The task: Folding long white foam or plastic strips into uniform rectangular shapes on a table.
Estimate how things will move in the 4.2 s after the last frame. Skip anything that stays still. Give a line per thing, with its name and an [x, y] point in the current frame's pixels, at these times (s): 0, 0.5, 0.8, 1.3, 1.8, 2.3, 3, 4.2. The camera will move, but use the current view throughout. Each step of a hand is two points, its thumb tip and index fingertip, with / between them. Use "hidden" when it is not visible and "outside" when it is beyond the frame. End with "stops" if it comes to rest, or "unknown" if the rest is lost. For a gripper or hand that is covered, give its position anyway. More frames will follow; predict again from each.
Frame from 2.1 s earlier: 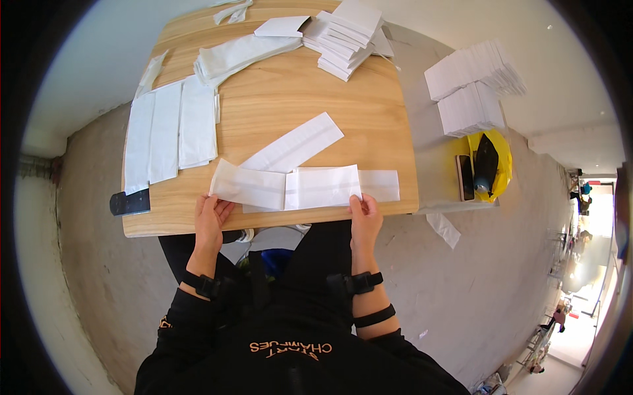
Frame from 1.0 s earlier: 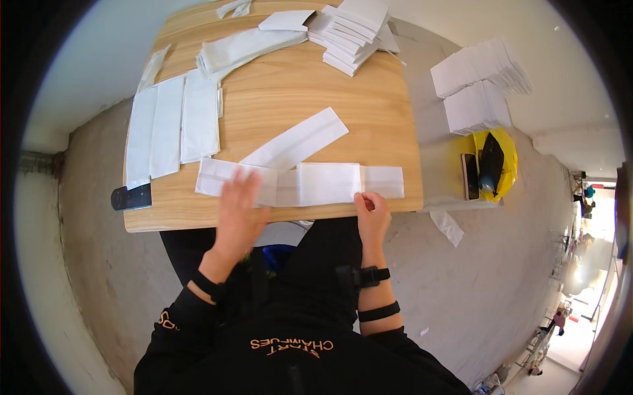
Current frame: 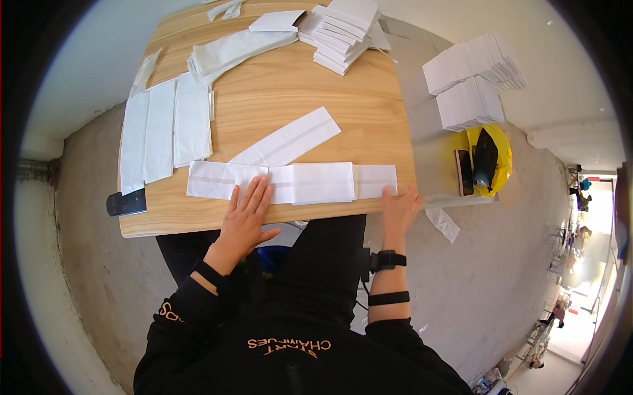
white plastic strip: [277, 184] [252, 182] [252, 182] [252, 182] [252, 182] [252, 182] [256, 184] [327, 180]
white plastic strip: [376, 181] [379, 181] [377, 176] [329, 177] [320, 178] [317, 181] [324, 176] hidden
left hand: [278, 231]/[268, 186] [276, 232]/[270, 185] [275, 229]/[268, 186] [290, 208]/[286, 181] [301, 196]/[301, 185] [289, 198]/[289, 182] [204, 189]/[191, 184] [275, 200]/[274, 193]
right hand: [386, 190]/[405, 186] [393, 186]/[397, 185] [392, 179]/[392, 176] [327, 189]/[333, 182] [313, 198]/[315, 186] [340, 186]/[343, 175] [305, 190]/[307, 179] [403, 171]/[398, 165]

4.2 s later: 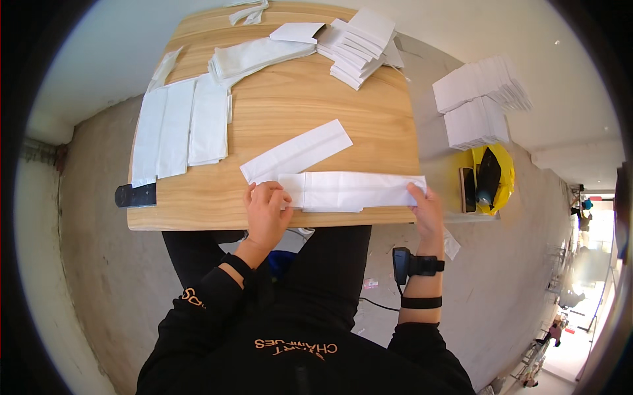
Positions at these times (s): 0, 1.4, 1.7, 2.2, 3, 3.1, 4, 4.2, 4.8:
left hand: [286, 206]/[286, 199] [287, 207]/[287, 202] [278, 205]/[277, 199] [274, 202]/[264, 201] [312, 228]/[317, 213] [300, 220]/[303, 206] [320, 230]/[314, 187] unknown
right hand: [409, 185]/[405, 179] [324, 198]/[322, 188] [320, 198]/[317, 184] [313, 197]/[317, 179] [347, 188]/[354, 176] [349, 185]/[355, 174] [361, 187]/[368, 173] [356, 200]/[360, 185] [341, 144]/[353, 135]

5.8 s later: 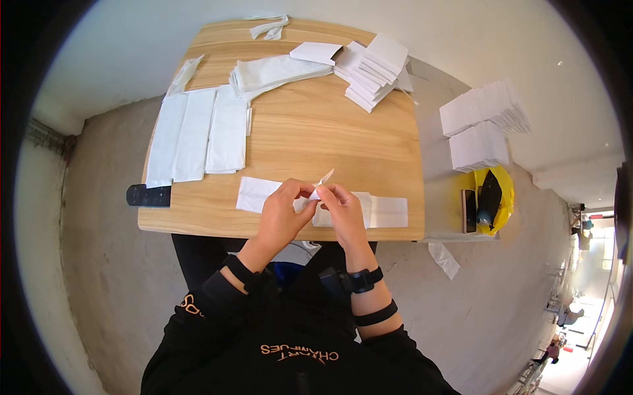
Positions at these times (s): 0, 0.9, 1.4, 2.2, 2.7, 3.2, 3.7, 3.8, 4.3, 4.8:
white plastic strip: [277, 195] [278, 196] [279, 196] [280, 202] [277, 207] [272, 208] [278, 212] stops
left hand: [314, 201]/[311, 189] [305, 204]/[303, 202] [307, 206]/[305, 202] [292, 226]/[292, 208] [286, 232]/[287, 216] [281, 235]/[282, 220] [306, 224]/[306, 211] [311, 223]/[310, 210] [307, 219]/[305, 213] [303, 213]/[300, 210]
right hand: [318, 189]/[315, 190] [311, 206]/[315, 201] [321, 204]/[322, 201] [329, 233]/[341, 215] [316, 236]/[323, 228] [310, 235]/[313, 228] [321, 219]/[322, 208] [319, 217]/[320, 205] [316, 214]/[317, 202] [319, 216]/[323, 205]

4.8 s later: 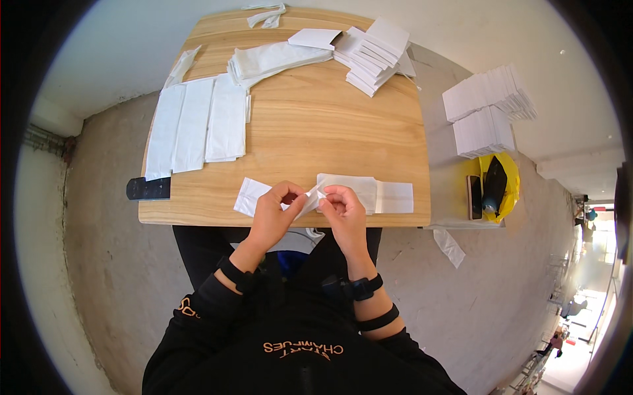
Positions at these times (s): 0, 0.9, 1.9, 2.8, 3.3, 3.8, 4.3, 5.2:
white plastic strip: [366, 196] [366, 196] [366, 196] [366, 196] [366, 196] [398, 195] [404, 186] [353, 189]
white plastic strip: [275, 199] [311, 203] [342, 186] [328, 182] [333, 179] [327, 177] stops
left hand: [304, 199]/[302, 195] [257, 202]/[258, 201] [273, 188]/[271, 186] [301, 214]/[294, 172] [332, 229]/[331, 184] [317, 226]/[331, 185] [320, 225]/[330, 184] [325, 209]/[320, 189]
right hand: [320, 201]/[325, 190] [342, 205]/[346, 201] [374, 195]/[380, 186] [362, 205]/[362, 192] [367, 204]/[374, 189] [395, 209]/[418, 205] [397, 199]/[403, 197] [369, 201]/[374, 192]

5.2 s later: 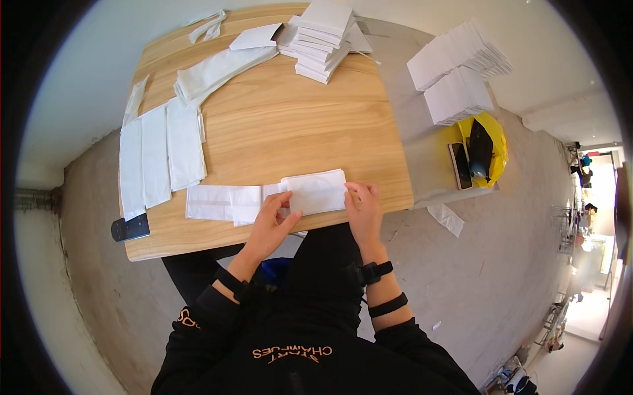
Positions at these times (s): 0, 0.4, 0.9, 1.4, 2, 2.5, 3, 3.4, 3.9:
white plastic strip: [249, 201] [249, 201] [243, 204] [234, 206] [262, 212] [316, 194] stops
left hand: [299, 214]/[291, 194] [297, 216]/[288, 197] [206, 213]/[194, 206] [206, 206]/[199, 204] [280, 224]/[268, 192] [268, 214]/[257, 195] [273, 216]/[271, 211] stops
right hand: [344, 196]/[348, 185] [338, 194]/[341, 180] [304, 201]/[304, 187] [290, 206]/[289, 193] [300, 202]/[296, 199] [393, 179]/[389, 173] [388, 179]/[393, 172] [392, 177]/[402, 169] [303, 197]/[299, 187]

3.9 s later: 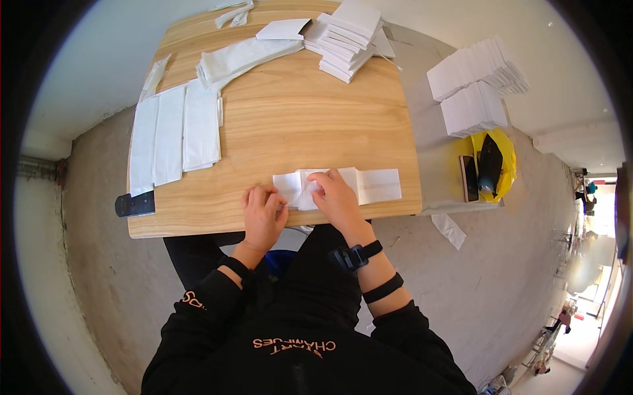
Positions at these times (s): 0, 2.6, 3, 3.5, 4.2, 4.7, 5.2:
left hand: [283, 207]/[282, 202] [324, 222]/[315, 177] unknown
right hand: [315, 191]/[312, 181] [364, 186]/[378, 172] [388, 195]/[399, 190] [385, 184]/[392, 180] [322, 198]/[324, 188] [351, 192]/[354, 177] [350, 197]/[354, 177]

